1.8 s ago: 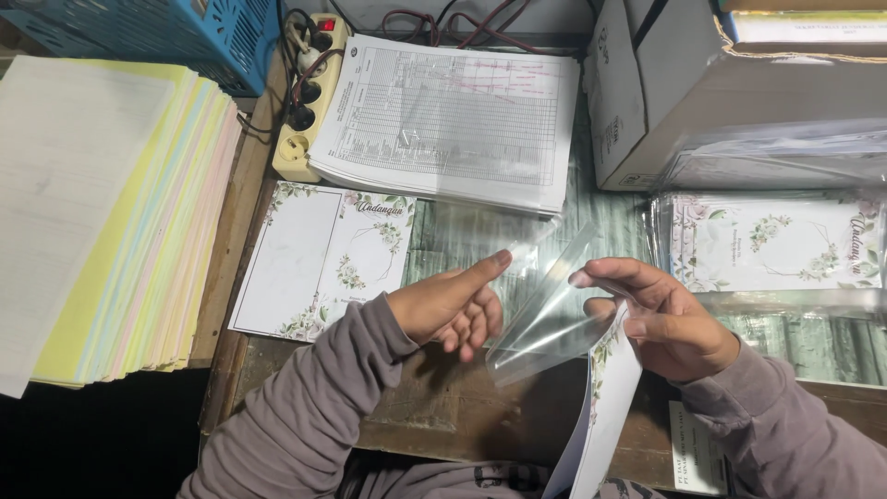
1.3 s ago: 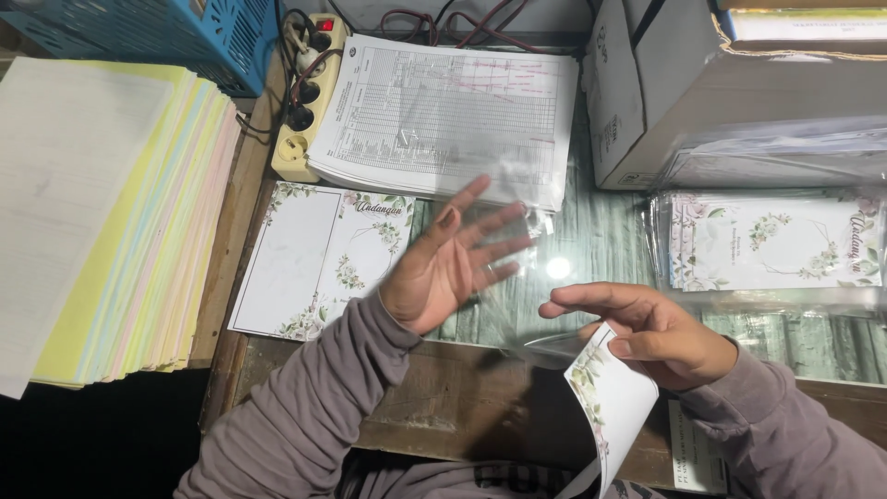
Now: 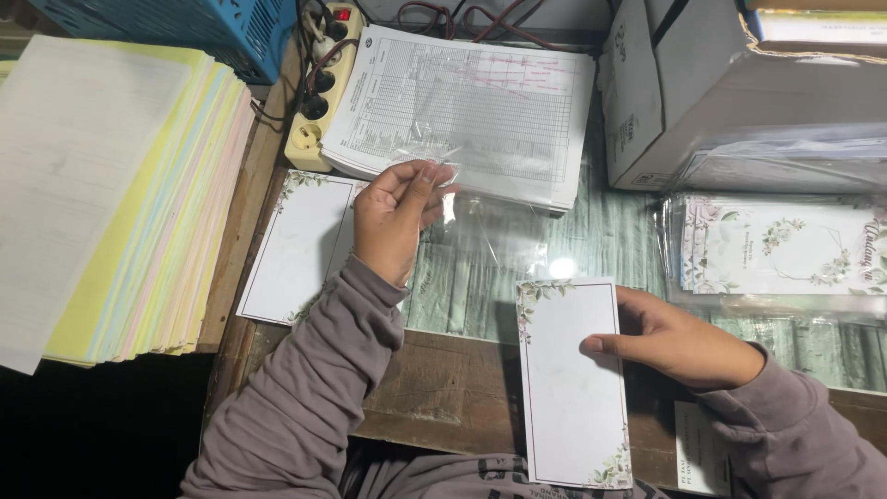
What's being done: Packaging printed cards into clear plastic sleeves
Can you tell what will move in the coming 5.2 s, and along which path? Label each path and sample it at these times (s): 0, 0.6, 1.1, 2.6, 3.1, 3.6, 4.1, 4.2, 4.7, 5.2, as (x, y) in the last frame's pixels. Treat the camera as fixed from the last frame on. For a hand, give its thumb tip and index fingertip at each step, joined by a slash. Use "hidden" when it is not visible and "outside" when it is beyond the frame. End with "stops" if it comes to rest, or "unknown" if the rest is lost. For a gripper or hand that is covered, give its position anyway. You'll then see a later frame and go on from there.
floral invitation card: (574, 383) (722, 286) (617, 108) (584, 153) (517, 224) (498, 259) (467, 329) (467, 326) (538, 249) (532, 244)
clear plastic sleeve: (478, 243) (491, 272) (453, 304) (458, 296) (473, 284) (480, 281) (474, 311) (474, 308) (541, 219) (535, 214)
left hand: (431, 174)/(435, 171) (425, 180)/(426, 163) (477, 244)/(489, 221) (481, 247)/(488, 221) (479, 238)/(479, 211) (480, 235)/(483, 202) (484, 234)/(495, 205) (482, 233)/(492, 201) (481, 240)/(486, 220) (474, 233)/(480, 207)
right hand: (588, 345)/(565, 318) (769, 248)/(770, 205) (656, 151)/(688, 119) (617, 178)/(661, 77) (594, 201)/(591, 156) (585, 220)/(557, 193) (536, 282)/(513, 261) (536, 276)/(520, 259) (614, 169)/(650, 97) (590, 190)/(595, 138)

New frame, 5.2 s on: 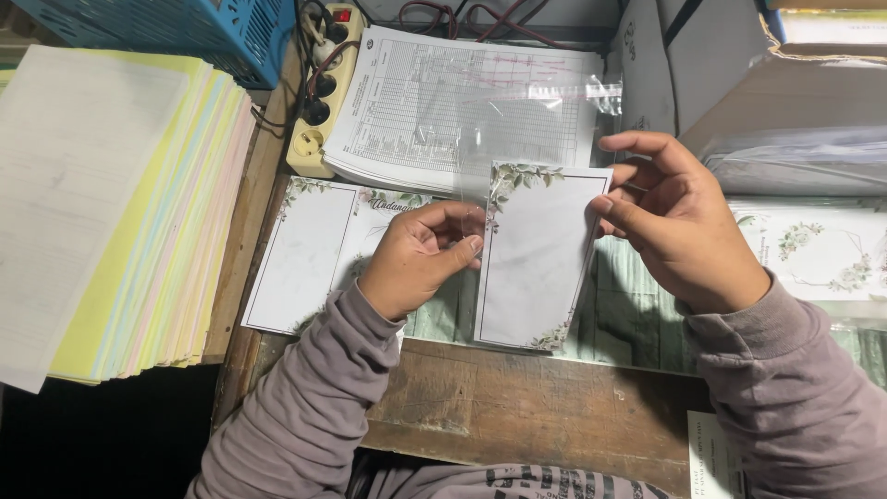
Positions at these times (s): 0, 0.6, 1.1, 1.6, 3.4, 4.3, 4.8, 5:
floral invitation card: (541, 258) (543, 252) (541, 242) (533, 282) (805, 259) stops
clear plastic sleeve: (543, 226) (547, 220) (544, 212) (542, 254) (803, 263) stops
floral invitation card: (338, 256) (338, 256) (338, 256) (338, 256) (337, 265) (402, 264) (557, 274) (583, 310)
left hand: (481, 244)/(486, 218) (483, 259)/(488, 227) (478, 259)/(482, 218) (508, 292)/(510, 266) (427, 261)/(377, 219) (384, 268)/(369, 219) (472, 246)/(465, 227) (511, 288)/(511, 268)
right hand: (601, 202)/(606, 147) (605, 194)/(611, 149) (596, 202)/(604, 154) (531, 294)/(525, 271) (750, 225)/(762, 188) (584, 290)/(573, 214) (629, 232)/(660, 183) (621, 257)/(649, 215)

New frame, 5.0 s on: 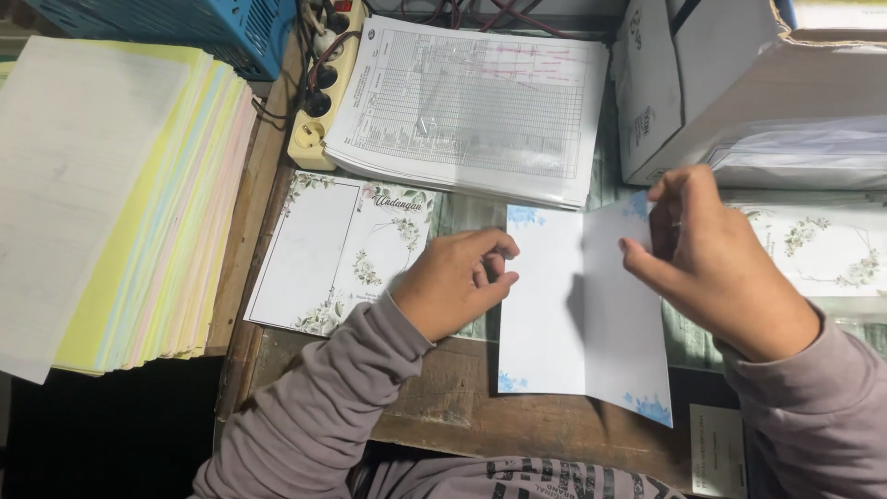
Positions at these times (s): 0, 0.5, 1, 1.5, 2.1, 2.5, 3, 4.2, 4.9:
floral invitation card: (585, 302) (570, 333) (562, 327) (562, 330) (588, 356) (606, 371) (646, 407) (661, 426) (680, 448)
clear plastic sleeve: hidden hidden hidden hidden (507, 191) (509, 205) (524, 241) (511, 287) (499, 281)
left hand: (513, 281)/(512, 261) (530, 325)/(536, 283) (520, 298)/(531, 252) (539, 363)/(538, 267) (503, 257)/(509, 224) (501, 244)/(510, 235) (526, 259)/(498, 270) (464, 196)/(479, 183) (451, 192)/(464, 178)
right hand: (624, 249)/(653, 207) (596, 370)/(578, 257) (541, 382)/(538, 283) (570, 291)/(579, 222) (614, 288)/(607, 238) (624, 288)/(612, 245) (619, 309)/(585, 246) (609, 352)/(552, 289) (597, 351)/(548, 311)

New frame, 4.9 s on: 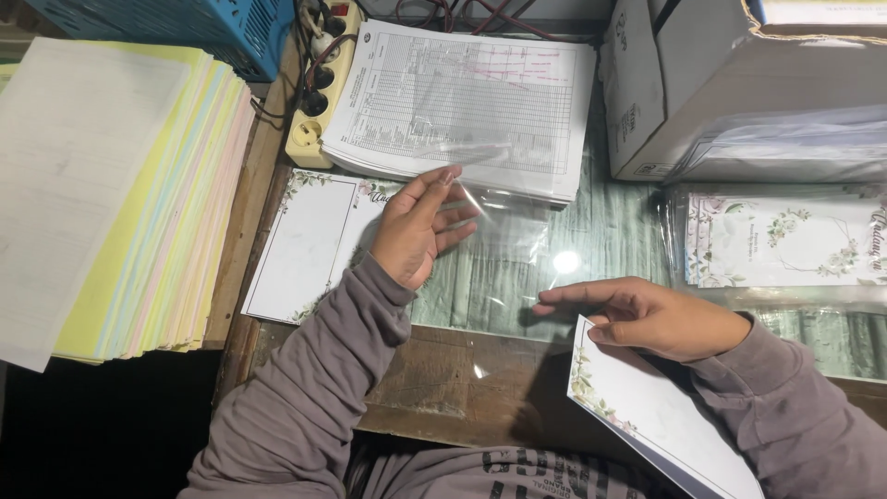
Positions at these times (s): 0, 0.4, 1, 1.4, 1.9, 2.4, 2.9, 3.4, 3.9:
floral invitation card: (663, 416) (642, 419) (675, 256) (651, 98) (614, 117) (614, 103) (559, 172) (550, 197) (519, 243)
clear plastic sleeve: (492, 270) (484, 277) (495, 278) (490, 291) (473, 299) (467, 293) (462, 293) (468, 306) (489, 280)
left hand: (445, 183)/(457, 171) (451, 186)/(451, 179) (487, 227)/(489, 189) (495, 261)/(496, 213) (491, 252)/(493, 202) (470, 216)/(468, 175) (479, 224)/(478, 185) (487, 236)/(485, 178) (486, 243)/(484, 218)
right hand: (587, 335)/(539, 298) (592, 352)/(542, 283) (713, 243)/(701, 202) (714, 97)/(745, 47) (659, 117)/(685, 75) (652, 110)/(677, 79) (585, 184)/(584, 139) (601, 167)/(639, 76) (587, 194)/(576, 171)

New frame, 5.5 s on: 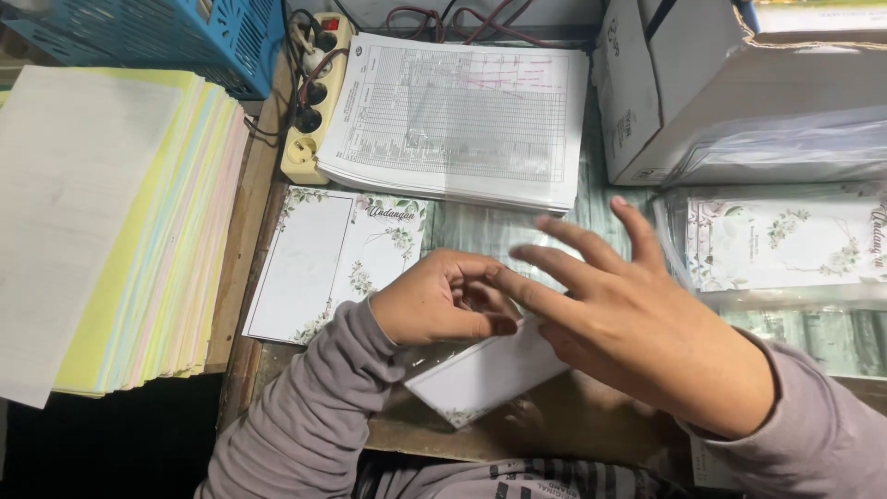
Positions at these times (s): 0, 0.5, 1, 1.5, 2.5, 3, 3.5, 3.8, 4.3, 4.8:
floral invitation card: (492, 371) (768, 185) (792, 249) (797, 240) stops
clear plastic sleeve: (499, 360) (772, 187) (788, 249) (793, 245) stops
floral invitation card: (337, 268) (337, 268) (337, 268) (333, 266) (377, 246) (450, 259) (587, 311) (587, 329) (549, 323) (547, 326)
left hand: (512, 328)/(521, 300) (481, 233)/(501, 225) (491, 255)/(499, 246) (438, 250)/(401, 243) (395, 258)/(373, 234) (375, 289)/(383, 246) (517, 299)/(491, 214) (533, 305)/(522, 273) (518, 297)/(522, 242) (531, 345)/(531, 275)
right hand: (553, 321)/(498, 268) (775, 213)/(787, 219) (849, 194)/(854, 202) (649, 272)/(663, 244) (592, 302)/(598, 280) (555, 301)/(539, 192) (647, 302)/(669, 252) (634, 321)/(611, 276) (547, 373)/(539, 309) (563, 286)/(569, 232)

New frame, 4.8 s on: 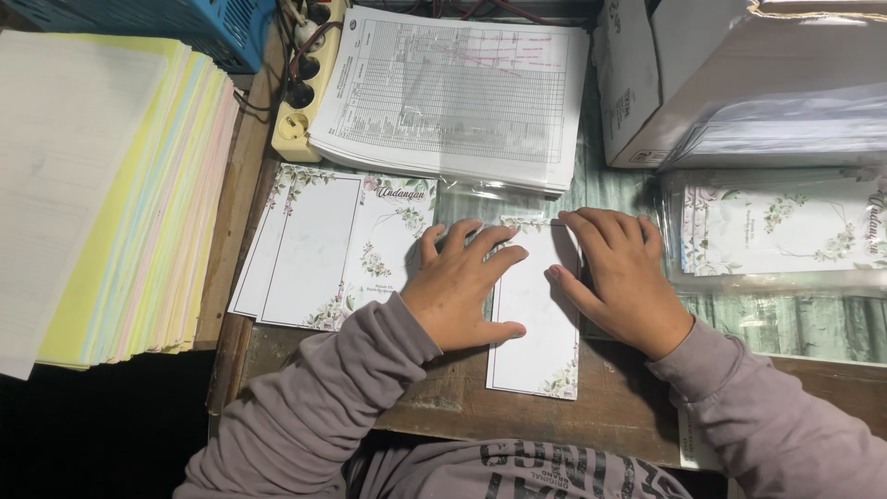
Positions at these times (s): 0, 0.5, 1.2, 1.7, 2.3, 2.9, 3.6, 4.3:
floral invitation card: (535, 309) (541, 332) (526, 315) (533, 328) (541, 333) (559, 378) (540, 373) (675, 213)
clear plastic sleeve: hidden (498, 157) (498, 157) (497, 171) (505, 193) (499, 235) (472, 226) (455, 264)
left hand: (519, 329)/(521, 259) (502, 239)/(481, 191) (472, 238)/(461, 189) (480, 219)/(454, 183) (468, 208)/(444, 170) (430, 163)/(460, 165) (388, 150)/(389, 137) (445, 247)/(441, 198)
right hand: (554, 271)/(561, 216) (584, 280)/(590, 233) (552, 257)/(546, 190) (562, 269)/(552, 208) (571, 271)/(564, 197) (577, 310)/(538, 257) (552, 315)/(528, 302) (742, 200)/(712, 159)

